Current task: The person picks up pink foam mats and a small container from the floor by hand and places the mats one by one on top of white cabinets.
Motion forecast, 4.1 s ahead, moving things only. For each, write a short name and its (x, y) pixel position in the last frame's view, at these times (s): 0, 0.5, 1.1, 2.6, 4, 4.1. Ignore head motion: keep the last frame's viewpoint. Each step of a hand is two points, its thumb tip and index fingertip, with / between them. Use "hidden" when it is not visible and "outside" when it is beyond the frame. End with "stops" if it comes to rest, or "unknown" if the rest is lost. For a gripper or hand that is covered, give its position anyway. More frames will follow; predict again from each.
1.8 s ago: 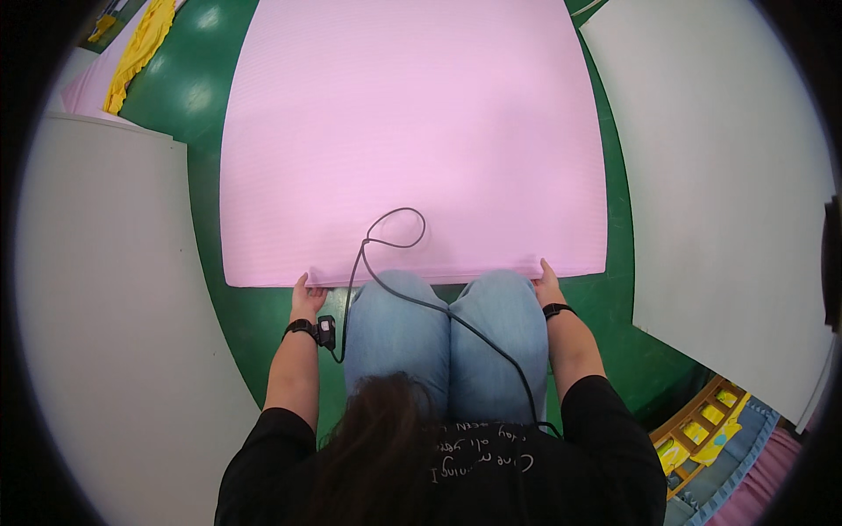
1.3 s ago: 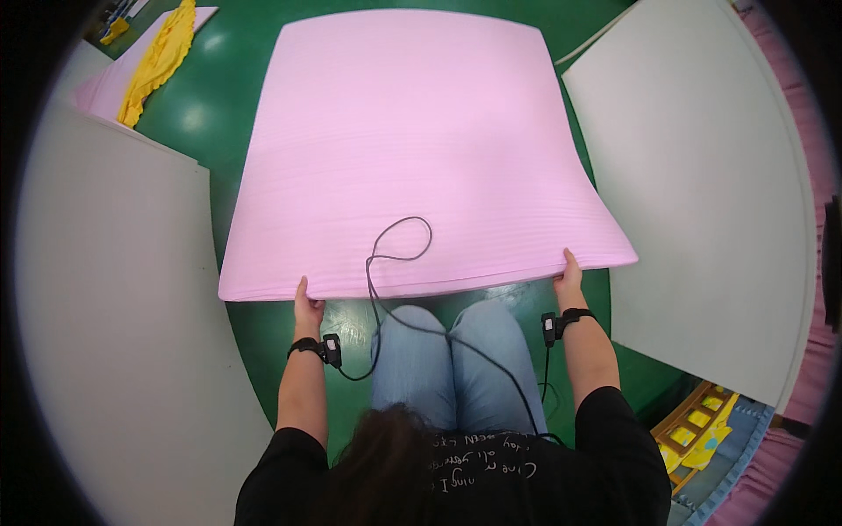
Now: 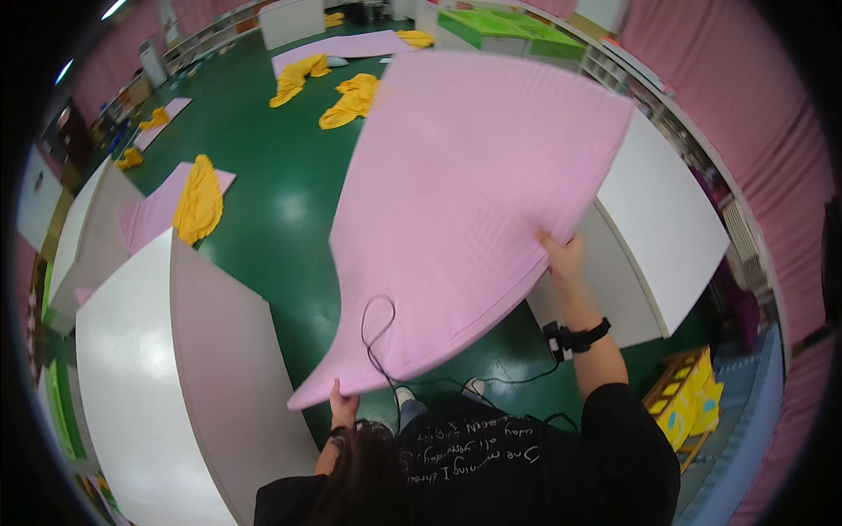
pink foam mat: (454, 210) (662, 209) (656, 221) (653, 164) (587, 109) (587, 109)
left hand: (342, 382)/(346, 377) (447, 213)/(453, 208) (543, 212)/(541, 214) (526, 130)/(517, 132) (366, 168)/(366, 169) (354, 181)/(354, 181)
right hand: (538, 231)/(545, 218) (726, 318)/(735, 312) (681, 368)/(683, 372) (662, 330)/(654, 333) (553, 141)/(552, 147) (534, 131)/(533, 139)

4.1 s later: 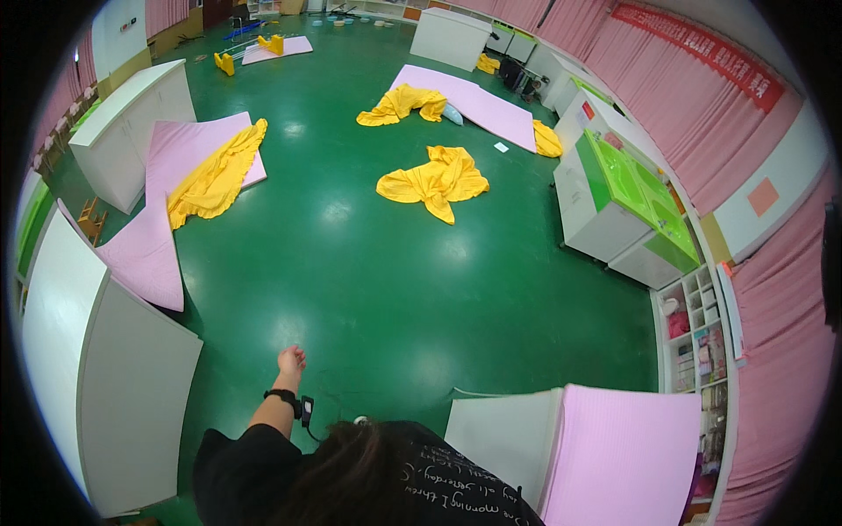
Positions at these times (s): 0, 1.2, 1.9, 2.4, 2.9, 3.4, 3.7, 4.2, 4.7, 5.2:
left hand: (294, 346)/(296, 345) (264, 209)/(266, 209) (320, 112)/(321, 113) (311, 95)/(312, 96) (336, 67)/(337, 68) (332, 55)/(333, 56) (322, 52)/(323, 53) (351, 40)/(351, 41) (378, 43)/(379, 45) (391, 69)/(391, 71)
right hand: (547, 438)/(540, 436) (473, 188)/(469, 192) (455, 142)/(453, 146) (416, 92)/(414, 96) (411, 76)/(410, 78) (402, 61)/(401, 64) (397, 56)/(396, 59) (402, 54)/(401, 58) (401, 58)/(400, 60) (392, 78)/(390, 81)

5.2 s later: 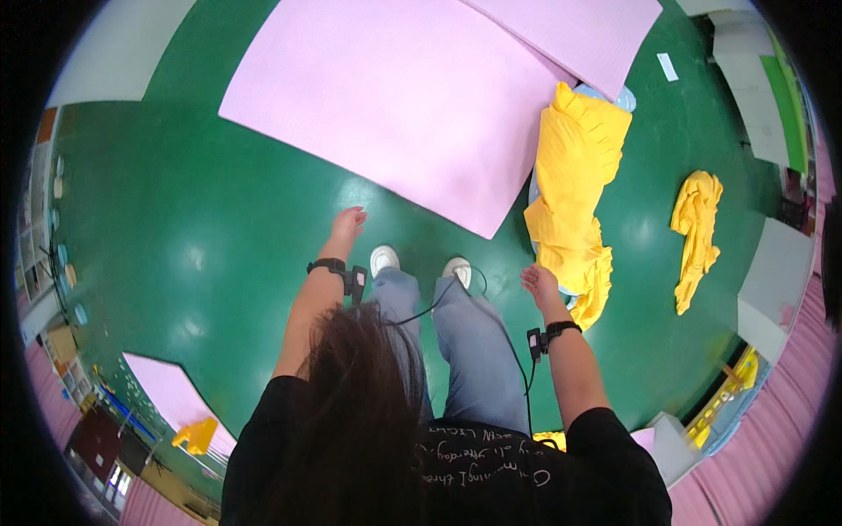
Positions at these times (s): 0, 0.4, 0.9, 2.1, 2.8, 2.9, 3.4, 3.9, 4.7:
pink foam mat: (395, 92) (416, 84) (403, 89) (73, 381) (72, 335) (72, 324) hidden hidden hidden
left hand: (357, 211)/(361, 208) (357, 174)/(358, 177) (340, 124)/(344, 122) (118, 443)/(122, 433) (225, 408)/(228, 404) (218, 385)/(221, 378) (132, 308)/(136, 301) unknown
right hand: (535, 268)/(530, 267) (517, 221)/(525, 220) (519, 201)/(523, 198) (125, 132)/(184, 84) (51, 227)/(51, 224) (50, 230)/(50, 228) unknown

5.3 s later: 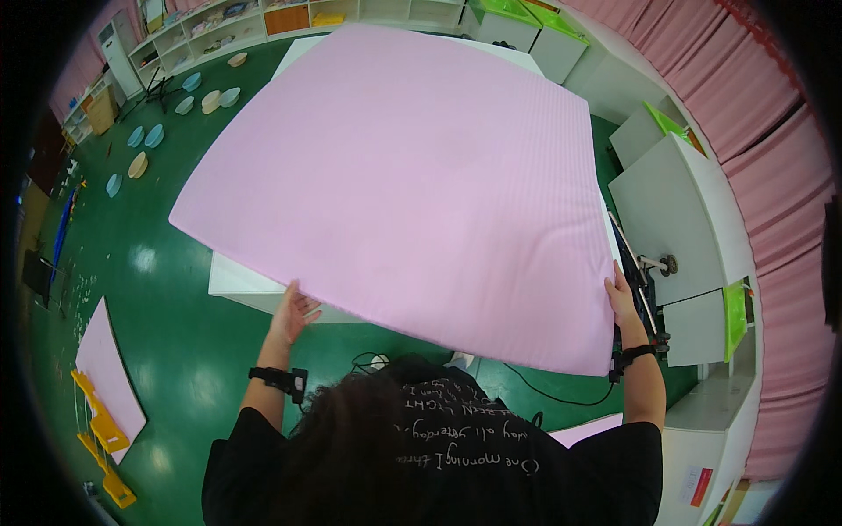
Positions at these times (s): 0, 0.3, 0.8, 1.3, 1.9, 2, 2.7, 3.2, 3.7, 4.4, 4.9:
pink foam mat: (408, 178) (507, 159) (569, 153) (566, 151) (601, 170) (613, 173) (680, 272) stops
left hand: (296, 282)/(310, 289) (313, 279)/(319, 291) (371, 291)/(376, 302) (372, 298)/(383, 310) (403, 261)/(408, 276) (415, 250)/(420, 264) (587, 278)/(587, 281) (598, 385)/(596, 389) (588, 427)/(585, 431) (551, 439)/(547, 440) (534, 431)/(532, 426)
right hand: (606, 278)/(612, 262) (604, 250)/(607, 233) (602, 220)/(603, 206) (602, 250)/(602, 239) (611, 255)/(609, 256) (612, 256)/(609, 257) (561, 444)/(556, 445) (502, 502)/(497, 499) (494, 506)/(490, 504) (459, 480)/(454, 481) (459, 463)/(456, 466)

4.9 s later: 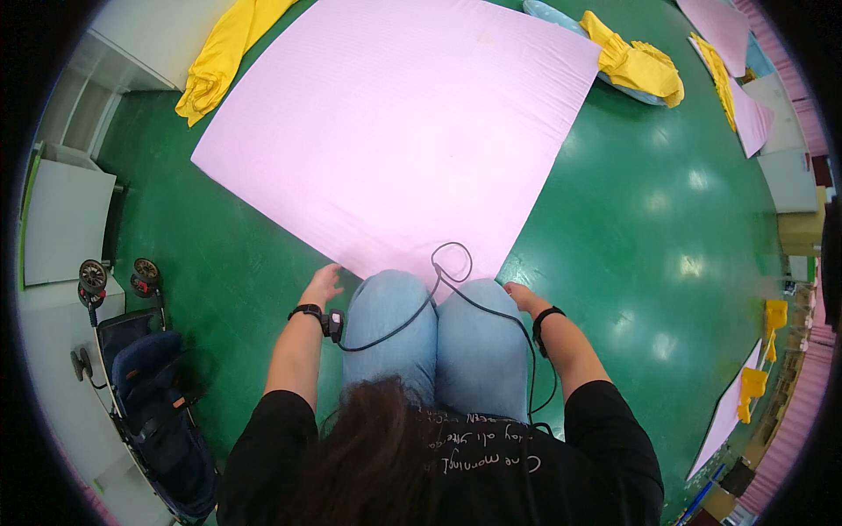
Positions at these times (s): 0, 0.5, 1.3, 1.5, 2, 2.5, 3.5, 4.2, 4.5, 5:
pink foam mat: (408, 131) (400, 133) (349, 102) (249, 133) (125, 398) (83, 330) hidden hidden hidden hidden
left hand: (335, 265)/(333, 266) (335, 259)/(338, 259) (254, 232)/(270, 229) (214, 357)/(236, 341) (232, 525)/(256, 524) (190, 486)/(201, 466) (528, 388)/(536, 333) unknown
right hand: (498, 298)/(500, 286) (479, 283)/(481, 278) (579, 223)/(591, 195) (671, 216)/(669, 157) unknown

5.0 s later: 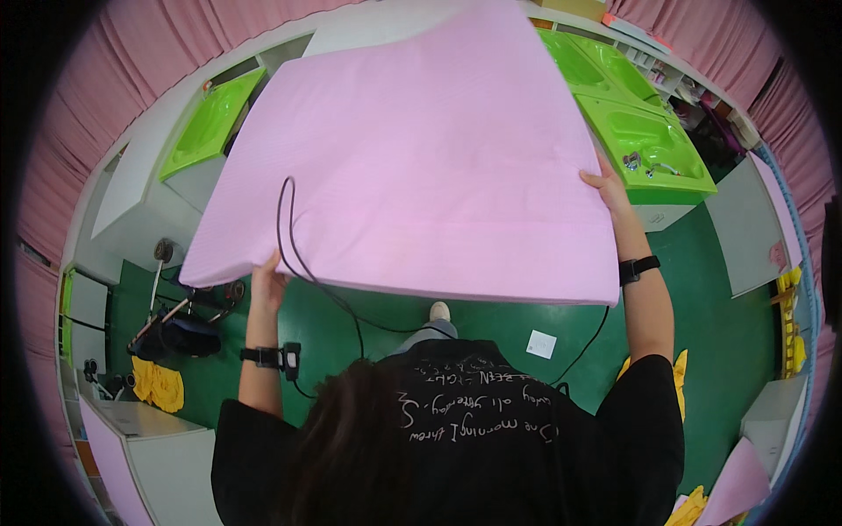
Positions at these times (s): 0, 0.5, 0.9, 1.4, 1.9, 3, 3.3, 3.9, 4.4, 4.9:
pink foam mat: (414, 178) (429, 124) (431, 106) (477, 75) (502, 69) (453, 40) (460, 39) (479, 49) (483, 55) (483, 55)
left hand: (277, 252)/(282, 245) (332, 240)/(336, 241) (346, 208)/(348, 206) (385, 164)/(387, 165) (403, 163)/(405, 165) (396, 110)/(390, 126) (382, 121)/(372, 136) (375, 148)/(372, 140) (511, 142)/(514, 143) (621, 183)/(621, 190)
right hand: (581, 173)/(587, 144) (573, 155)/(573, 142) (587, 173)/(587, 161) (599, 164)/(595, 156) (597, 154)/(595, 144) (560, 101)/(559, 98) (557, 99)/(558, 94) (561, 106)/(561, 104) (654, 245)/(652, 246) (616, 348)/(612, 349)

